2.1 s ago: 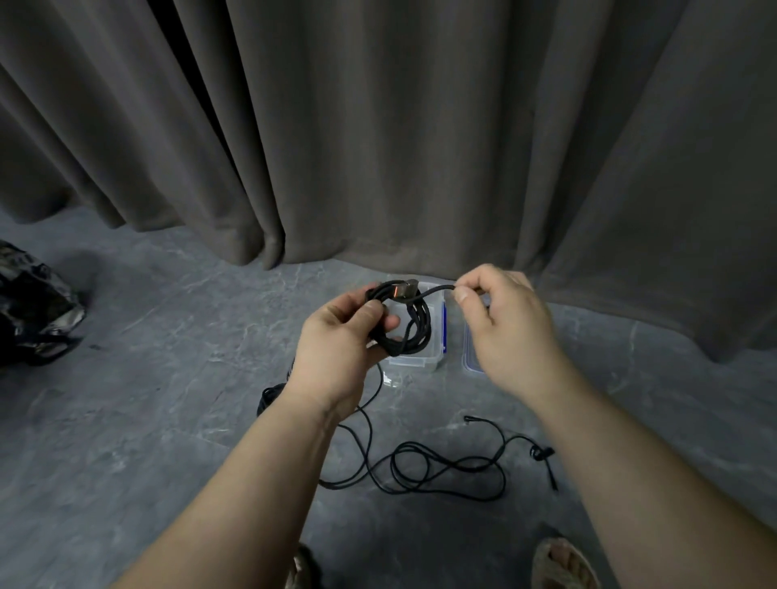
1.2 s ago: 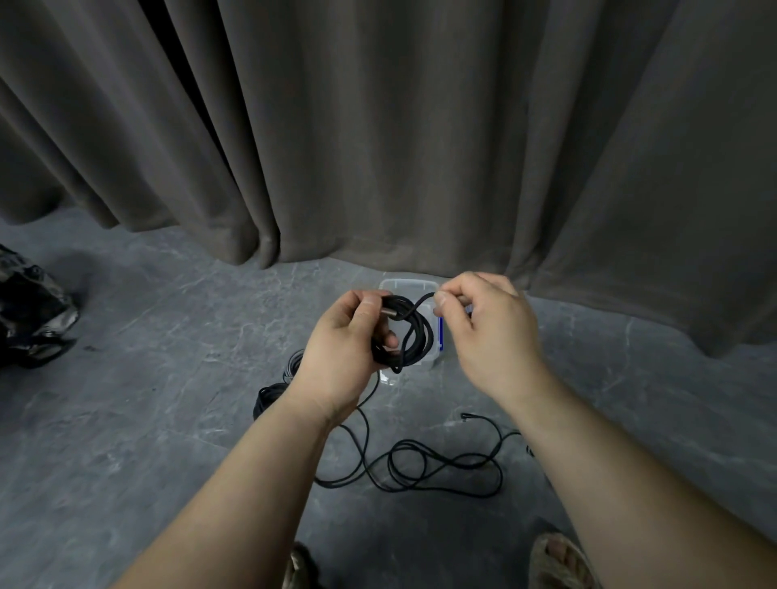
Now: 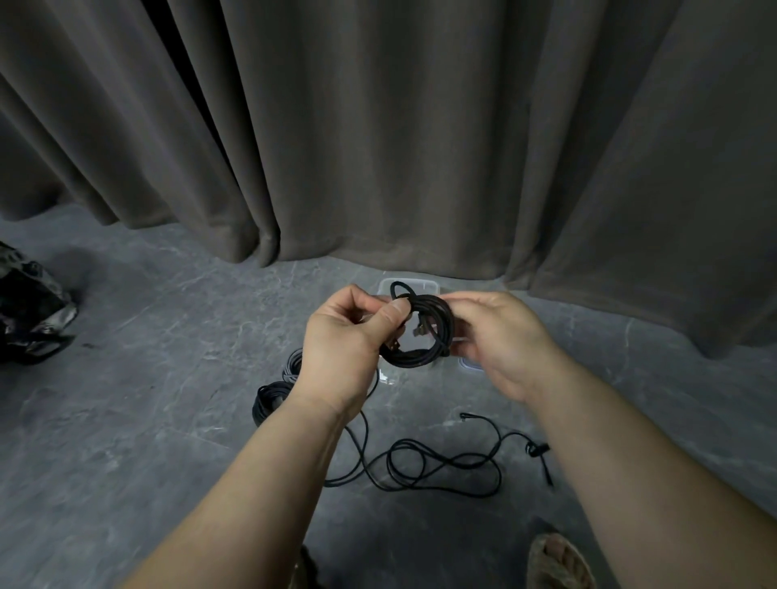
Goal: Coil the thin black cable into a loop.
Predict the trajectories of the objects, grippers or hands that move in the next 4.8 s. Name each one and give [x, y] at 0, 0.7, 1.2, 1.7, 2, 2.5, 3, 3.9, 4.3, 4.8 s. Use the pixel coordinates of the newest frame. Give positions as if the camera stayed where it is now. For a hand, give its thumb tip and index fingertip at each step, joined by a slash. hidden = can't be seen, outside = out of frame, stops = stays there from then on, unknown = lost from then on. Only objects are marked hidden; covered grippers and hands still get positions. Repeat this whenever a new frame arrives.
thin black cable with metal plugs: [418, 329] [408, 325] [407, 320] [411, 319] [412, 319] [419, 350] [418, 326] [414, 328] [403, 315] [381, 308]
left hand: [404, 303]/[386, 317] [389, 299]/[372, 312] [392, 301]/[376, 315] [406, 313]/[404, 285] [413, 324]/[409, 296] [423, 315]/[420, 307] [398, 302]/[389, 304] [385, 296]/[390, 300] [389, 305]/[391, 302] [365, 305]/[364, 303]
right hand: [435, 306]/[415, 309] [411, 325]/[417, 289] [415, 313]/[416, 303] [436, 282]/[436, 273] [430, 282]/[429, 265] [423, 289]/[414, 290] [423, 314]/[417, 289] [416, 301]/[413, 293] [419, 306]/[415, 293] [400, 305]/[405, 296]

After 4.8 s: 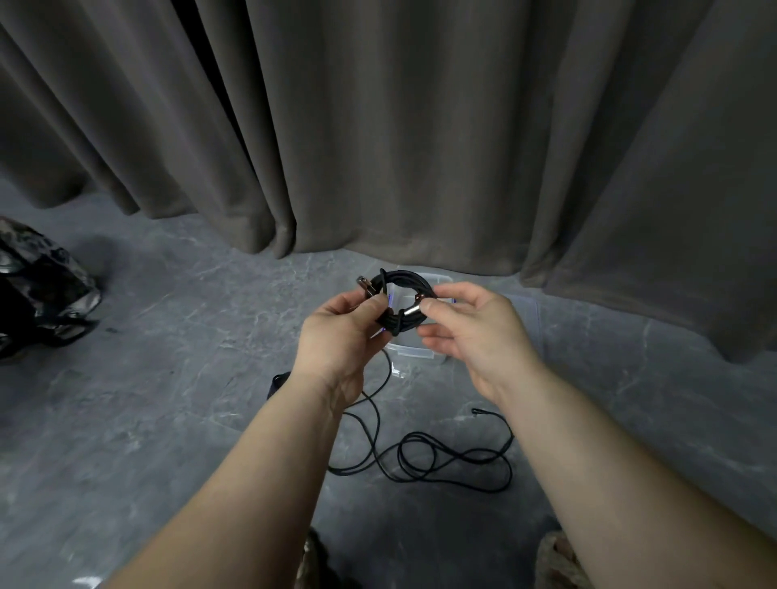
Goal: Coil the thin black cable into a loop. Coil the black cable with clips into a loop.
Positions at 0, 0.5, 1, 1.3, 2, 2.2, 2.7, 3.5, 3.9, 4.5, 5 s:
thin black cable with metal plugs: [401, 300] [296, 317] [288, 379] [287, 387] stops
long black cable with strap: [420, 454] [420, 454] [420, 454] [420, 454] [420, 454] [420, 454] [420, 454] [481, 398] [553, 475] [382, 531] [429, 443]
left hand: [385, 296]/[384, 294] [285, 321]/[287, 318] [279, 383]/[278, 382] [270, 394]/[272, 387] [270, 398]/[271, 381] [269, 392]/[265, 383] [391, 401]/[389, 393] [459, 393]/[457, 382] [455, 340]/[462, 347] [337, 288]/[347, 284] [385, 276]/[393, 276]
right hand: [420, 298]/[425, 288] [312, 318]/[318, 309] [300, 382]/[303, 374] [301, 395]/[302, 389] [302, 398]/[305, 386] [306, 397]/[308, 383] [416, 420]/[414, 403] [478, 406]/[473, 400] [466, 346]/[463, 339] [428, 333]/[431, 330] [466, 273]/[463, 276]

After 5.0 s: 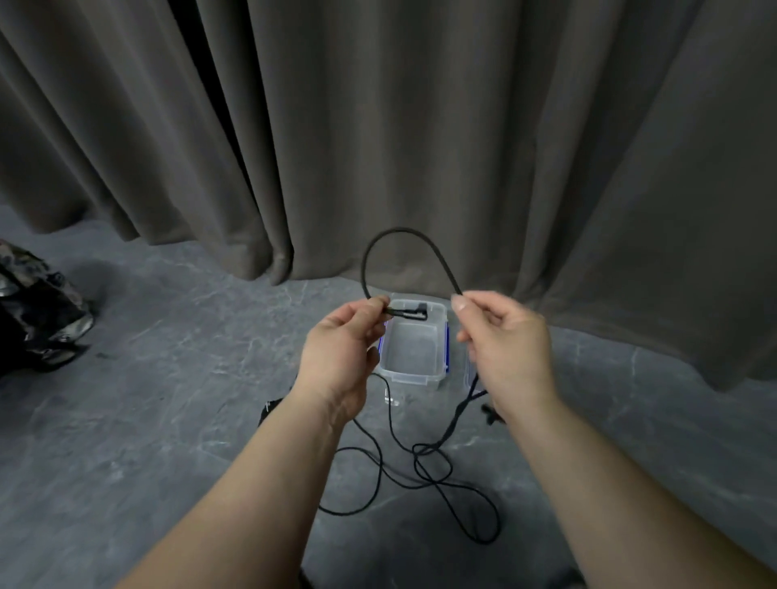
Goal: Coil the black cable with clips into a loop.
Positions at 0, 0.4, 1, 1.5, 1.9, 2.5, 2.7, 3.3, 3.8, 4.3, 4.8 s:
long black cable with strap: [422, 449] [451, 452] [439, 452] [427, 443] [409, 437] [430, 434] [435, 437] [416, 444] [417, 447] [419, 449] [408, 450]
left hand: [380, 301]/[388, 301] [406, 294]/[427, 295] [464, 407]/[469, 381] [441, 335]/[449, 350] [425, 351]/[448, 343] [376, 301]/[384, 292] [382, 311]/[371, 305] [404, 305]/[415, 307] [419, 308]/[432, 309] [392, 283]/[414, 286] [364, 291]/[383, 291]
right hand: [456, 298]/[453, 301] [480, 308]/[474, 309] [491, 290]/[499, 288] [469, 310]/[469, 318] [491, 303]/[482, 294] [478, 336]/[473, 325] [474, 328]/[469, 333] [534, 294]/[533, 296] [496, 324]/[482, 310] [450, 354]/[442, 347] [441, 361]/[435, 364]

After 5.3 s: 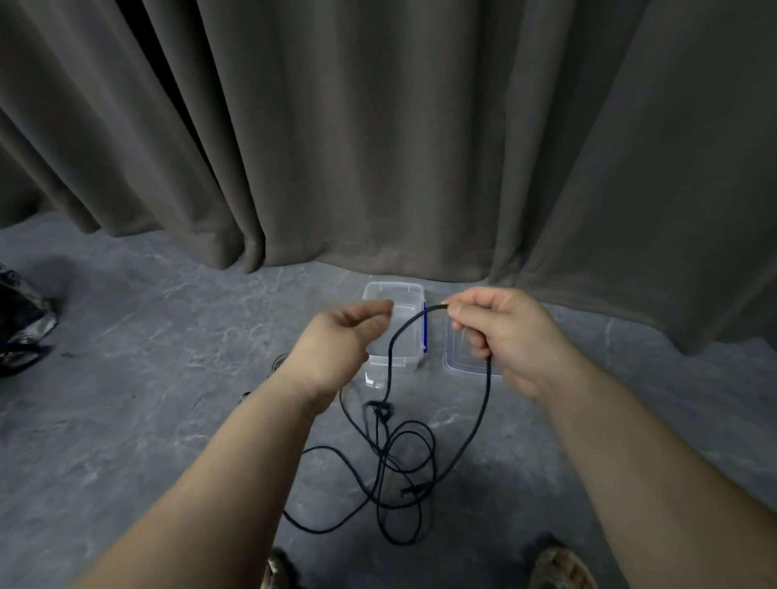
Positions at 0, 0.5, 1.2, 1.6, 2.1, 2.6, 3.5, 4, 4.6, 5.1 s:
long black cable with strap: [388, 449] [403, 445] [387, 449] [392, 447] [389, 445] [387, 448] [395, 443] [393, 438] stops
left hand: [387, 316]/[393, 302] [418, 306]/[434, 310] [384, 294]/[390, 308] [376, 293]/[392, 309] [284, 262]/[288, 264] [329, 282]/[336, 265] [393, 308]/[429, 319] [398, 311]/[437, 334] [401, 318]/[429, 323] [403, 306]/[415, 337]
right hand: [449, 310]/[443, 312] [449, 283]/[438, 257] [410, 299]/[397, 293] [423, 289]/[410, 280] [446, 285]/[450, 283] [411, 360]/[401, 361] [410, 297]/[405, 298] [404, 296]/[402, 305] [423, 281]/[418, 283] [418, 288]/[411, 291]

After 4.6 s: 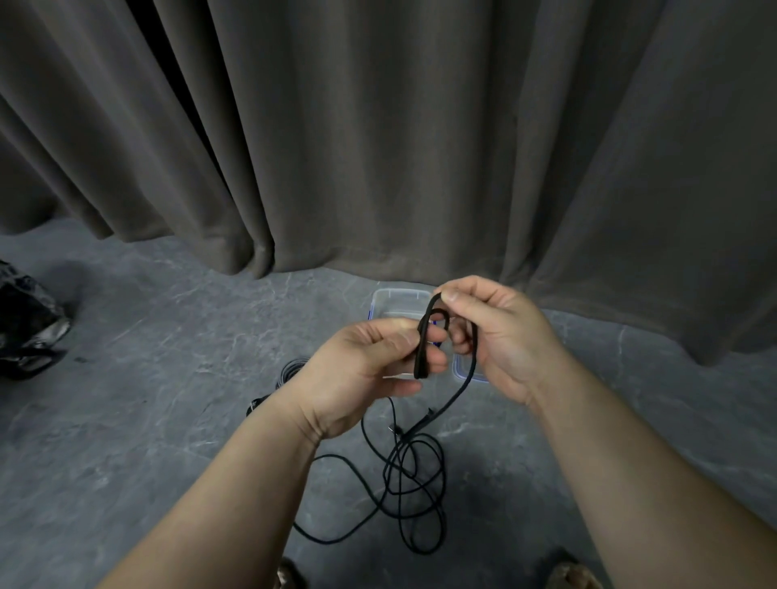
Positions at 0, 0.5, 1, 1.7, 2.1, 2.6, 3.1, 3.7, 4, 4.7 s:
long black cable with strap: [409, 452] [408, 451] [410, 445] [400, 440] [419, 439] [413, 437] [405, 441] [410, 440] [410, 438] [416, 441]
left hand: [416, 332]/[446, 338] [419, 321]/[431, 352] [406, 308]/[430, 303] [381, 307]/[397, 303] [412, 318]/[442, 329] [407, 307]/[430, 312] [285, 258]/[296, 251] [352, 289]/[372, 295] [357, 281]/[367, 284] [402, 311]/[415, 332]
right hand: [439, 294]/[434, 297] [433, 301]/[427, 305] [435, 299]/[425, 299] [415, 350]/[382, 346] [429, 301]/[438, 289] [441, 296]/[417, 274] [440, 324]/[423, 319] [418, 344]/[396, 350] [448, 326]/[440, 338] [424, 297]/[434, 298]

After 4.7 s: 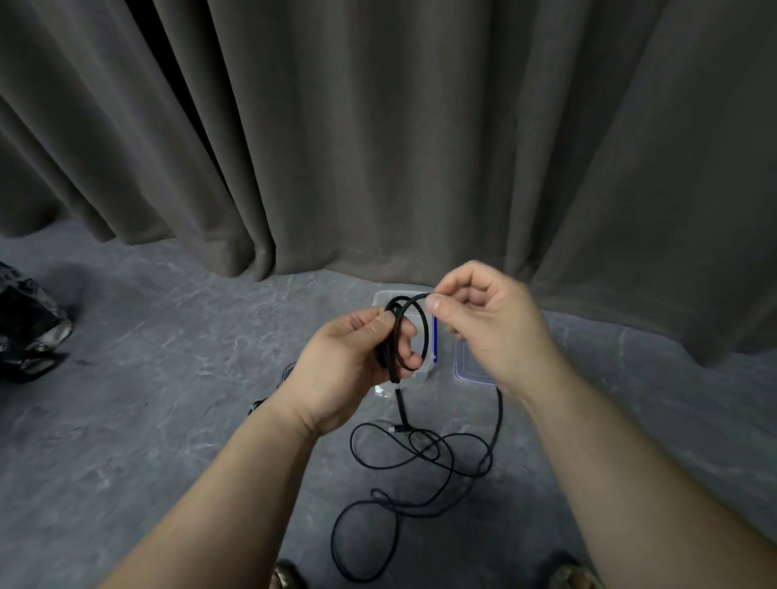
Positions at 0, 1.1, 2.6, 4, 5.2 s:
long black cable with strap: [415, 443] [408, 429] [409, 427] [412, 428] [423, 432]
left hand: [401, 313]/[415, 334] [384, 296]/[405, 306] [380, 297]/[399, 285] [359, 275]/[381, 279] [406, 314]/[415, 350]
right hand: [423, 299]/[432, 300] [413, 315]/[396, 291] [410, 319]/[404, 276] [418, 316]/[393, 276] [410, 301]/[420, 302]

